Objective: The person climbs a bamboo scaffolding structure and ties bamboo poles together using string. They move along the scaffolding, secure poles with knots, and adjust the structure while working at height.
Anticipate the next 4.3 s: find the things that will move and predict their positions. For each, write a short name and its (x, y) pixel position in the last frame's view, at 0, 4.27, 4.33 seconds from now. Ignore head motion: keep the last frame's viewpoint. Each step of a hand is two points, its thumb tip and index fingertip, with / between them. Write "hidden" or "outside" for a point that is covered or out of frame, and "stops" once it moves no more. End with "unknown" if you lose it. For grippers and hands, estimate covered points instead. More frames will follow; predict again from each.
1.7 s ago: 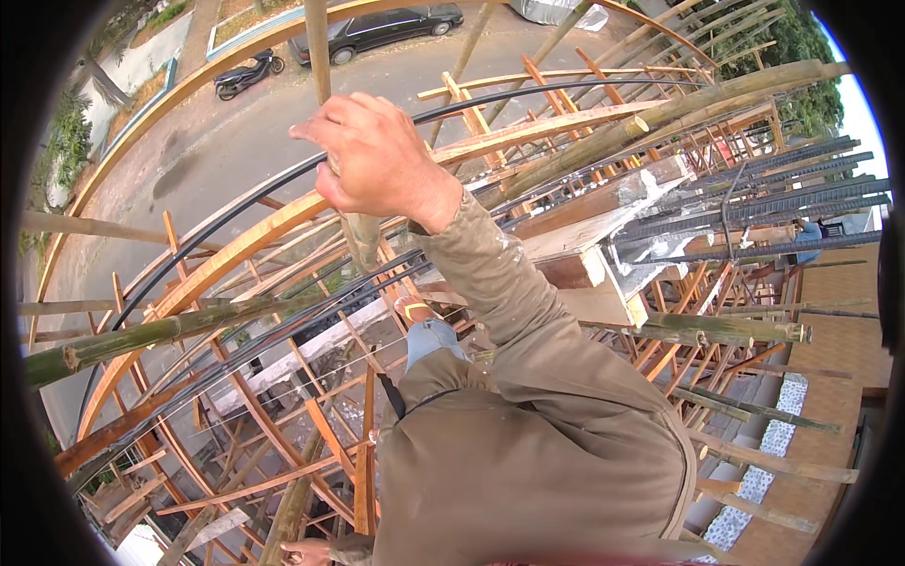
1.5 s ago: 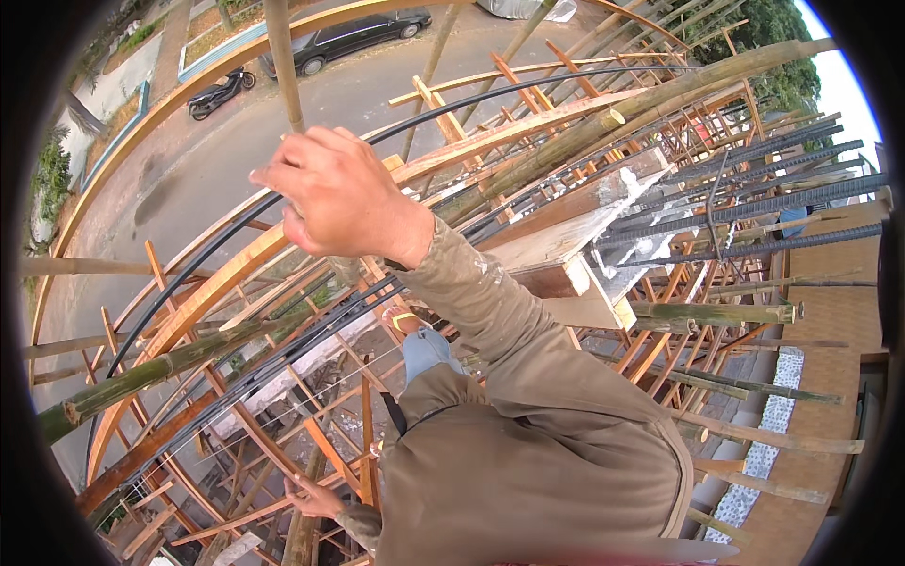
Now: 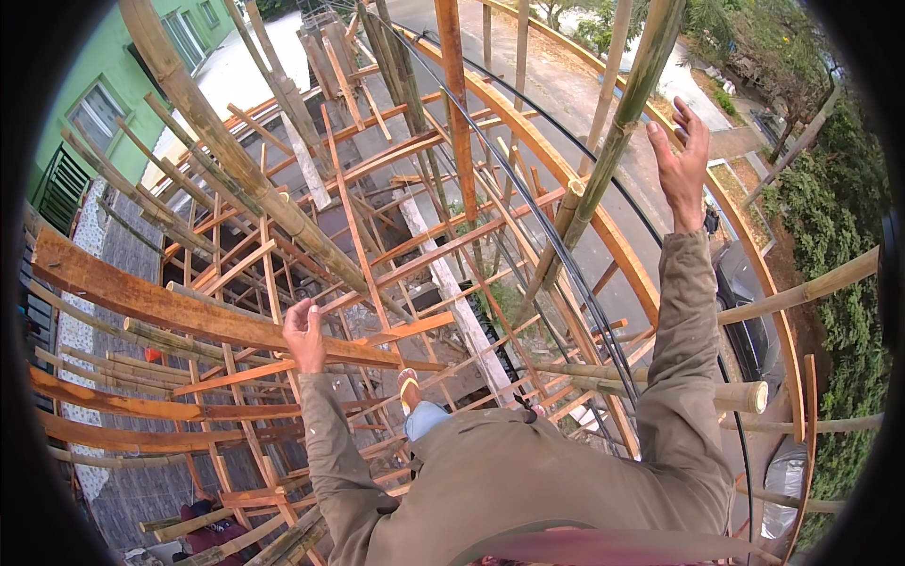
left hand: (313, 306)/(312, 300) (328, 132)/(326, 137) (331, 133)/(328, 139)
right hand: (655, 124)/(682, 102) outside outside

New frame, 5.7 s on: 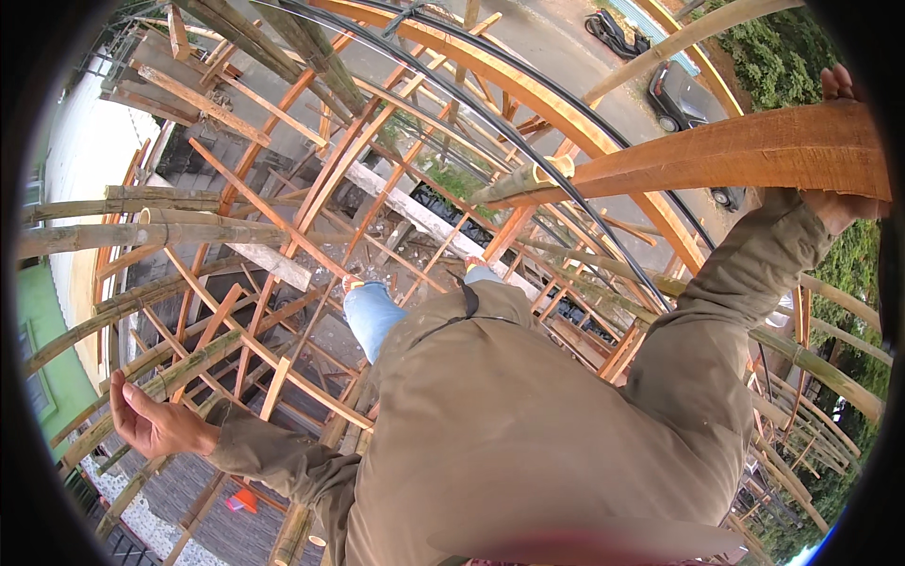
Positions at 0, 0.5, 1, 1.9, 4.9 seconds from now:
left hand: (123, 390)/(115, 385) (54, 287)/(54, 333) (59, 220)/(51, 254) (55, 239)/(58, 263) (53, 223)/(51, 239)

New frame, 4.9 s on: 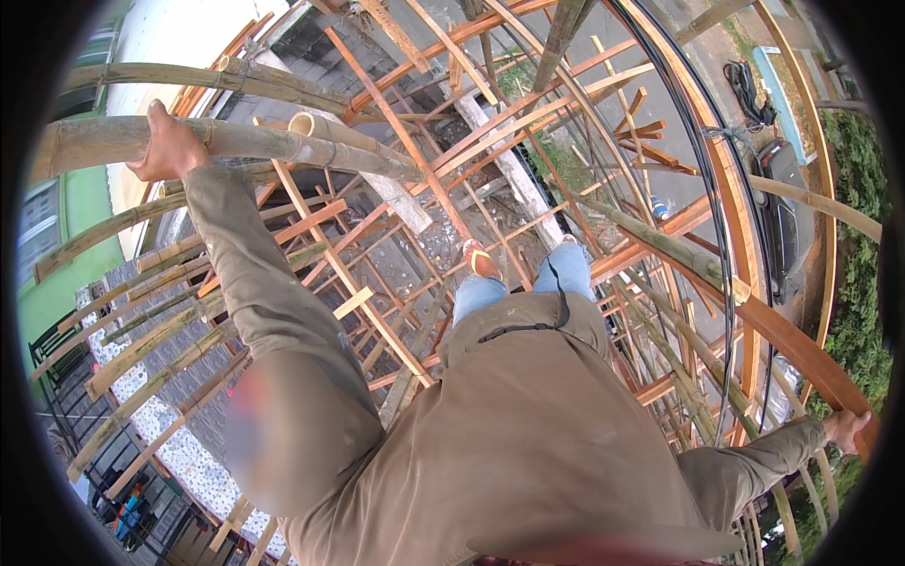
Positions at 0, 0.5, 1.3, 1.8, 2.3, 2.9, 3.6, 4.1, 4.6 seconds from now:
left hand: (153, 105)/(142, 126) (155, 99)/(144, 119) (165, 149)/(151, 169) (143, 154)/(122, 200) outside outside outside outside outside

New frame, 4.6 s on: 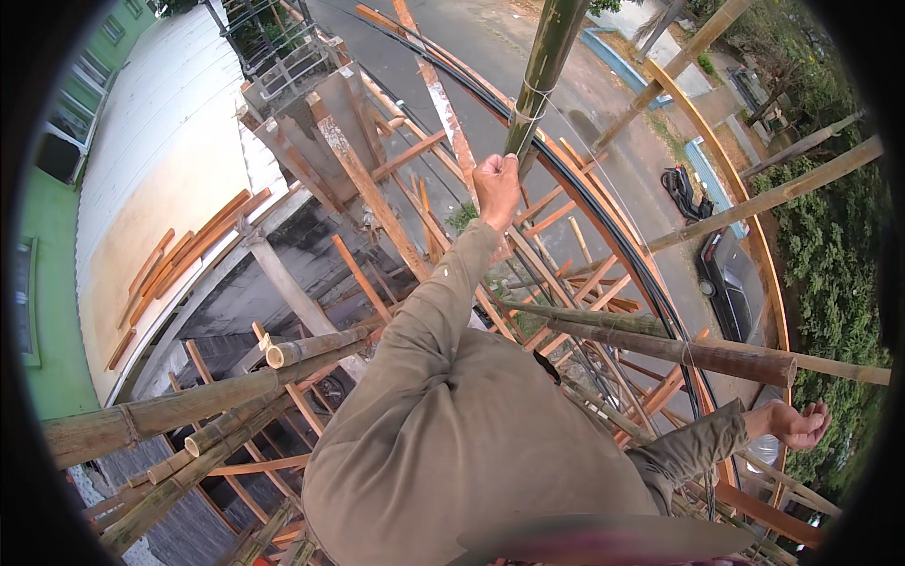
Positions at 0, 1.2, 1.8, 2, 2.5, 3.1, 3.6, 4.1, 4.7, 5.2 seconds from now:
white tying string: (529, 116) (539, 105) (547, 107) (549, 101) (551, 100) (567, 106) (547, 123) (548, 127) (526, 112) (524, 108)
left hand: (511, 154)/(508, 180) (563, 200)/(564, 205) (538, 111)/(540, 114) (553, 105)/(557, 111) (562, 105)/(564, 117) (573, 108)/(571, 120) (521, 114)/(527, 104) (541, 112)/(549, 118) (521, 110)/(523, 122) (517, 102)/(524, 117)
right hand: (825, 414)/(832, 405) (568, 104)/(560, 110) (568, 105)/(575, 113) (571, 109)/(575, 114) (581, 108)/(585, 111) (598, 112)/(602, 118) (580, 20)/(633, 13) outside (604, 4)/outside outside/(617, 2)

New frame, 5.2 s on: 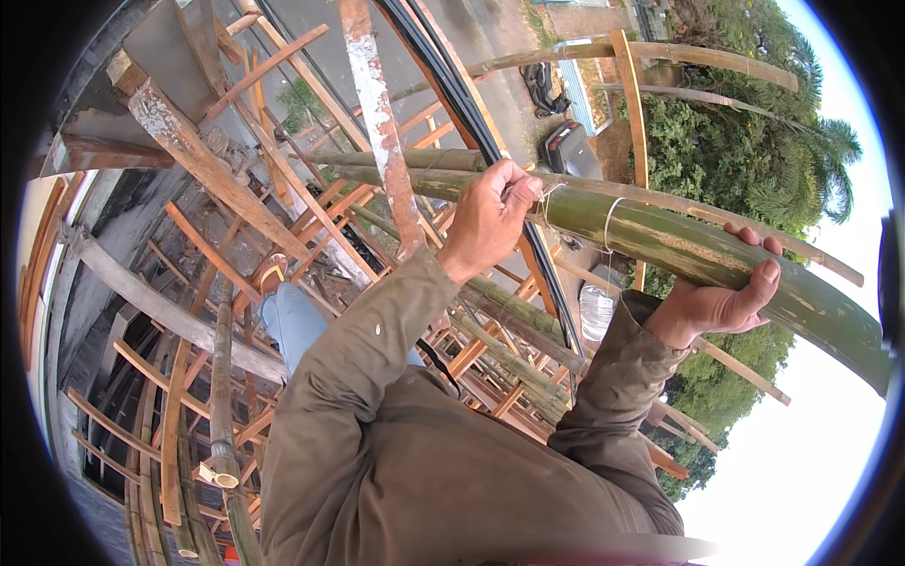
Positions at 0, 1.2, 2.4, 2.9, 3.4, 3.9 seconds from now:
white tying string: (547, 200) (527, 187) (523, 186) (569, 190) stops
left hand: (537, 179)/(531, 194) (531, 205)/(526, 208) (524, 208)/(511, 198) (588, 214)/(585, 211) (578, 211)/(574, 209) (568, 210)/(560, 207)
right hand: (775, 269)/(773, 238) (746, 186)/(775, 212) (759, 213)/(790, 222) (757, 208)/(784, 210) (724, 199)/(757, 174) (572, 205)/(562, 190)

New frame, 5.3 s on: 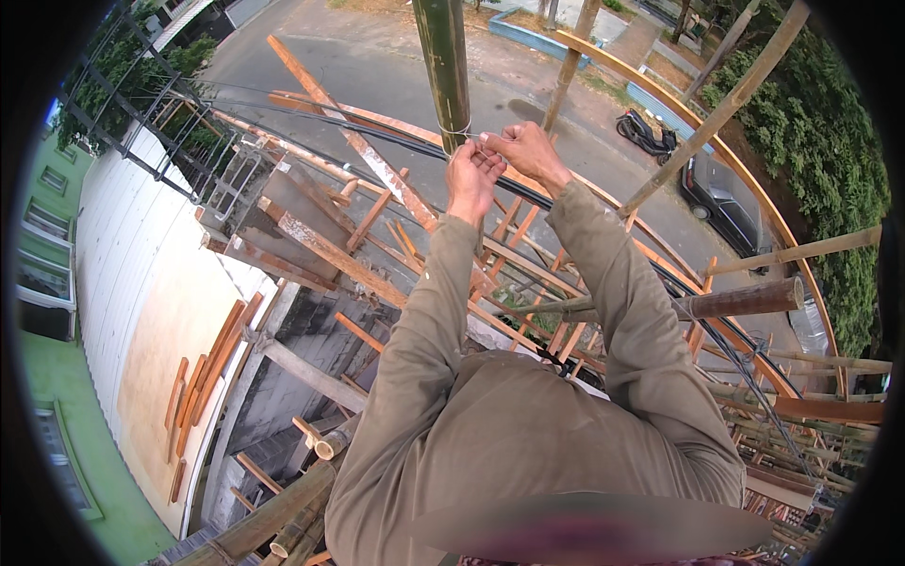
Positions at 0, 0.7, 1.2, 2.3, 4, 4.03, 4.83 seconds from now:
white tying string: (461, 136) (460, 136) (459, 148) (454, 144) (479, 145) (480, 143) (461, 142)
left hand: (468, 139)/(478, 146) (468, 141)/(478, 154) (463, 142)/(486, 151) (481, 60)/(466, 58) stops
right hand: (489, 137)/(508, 153) (495, 115)/(515, 129) (501, 93)/(500, 112) (404, 154)/(416, 174) (540, 117)/(544, 124) (545, 117)/(552, 119) (480, 144)/(482, 134)

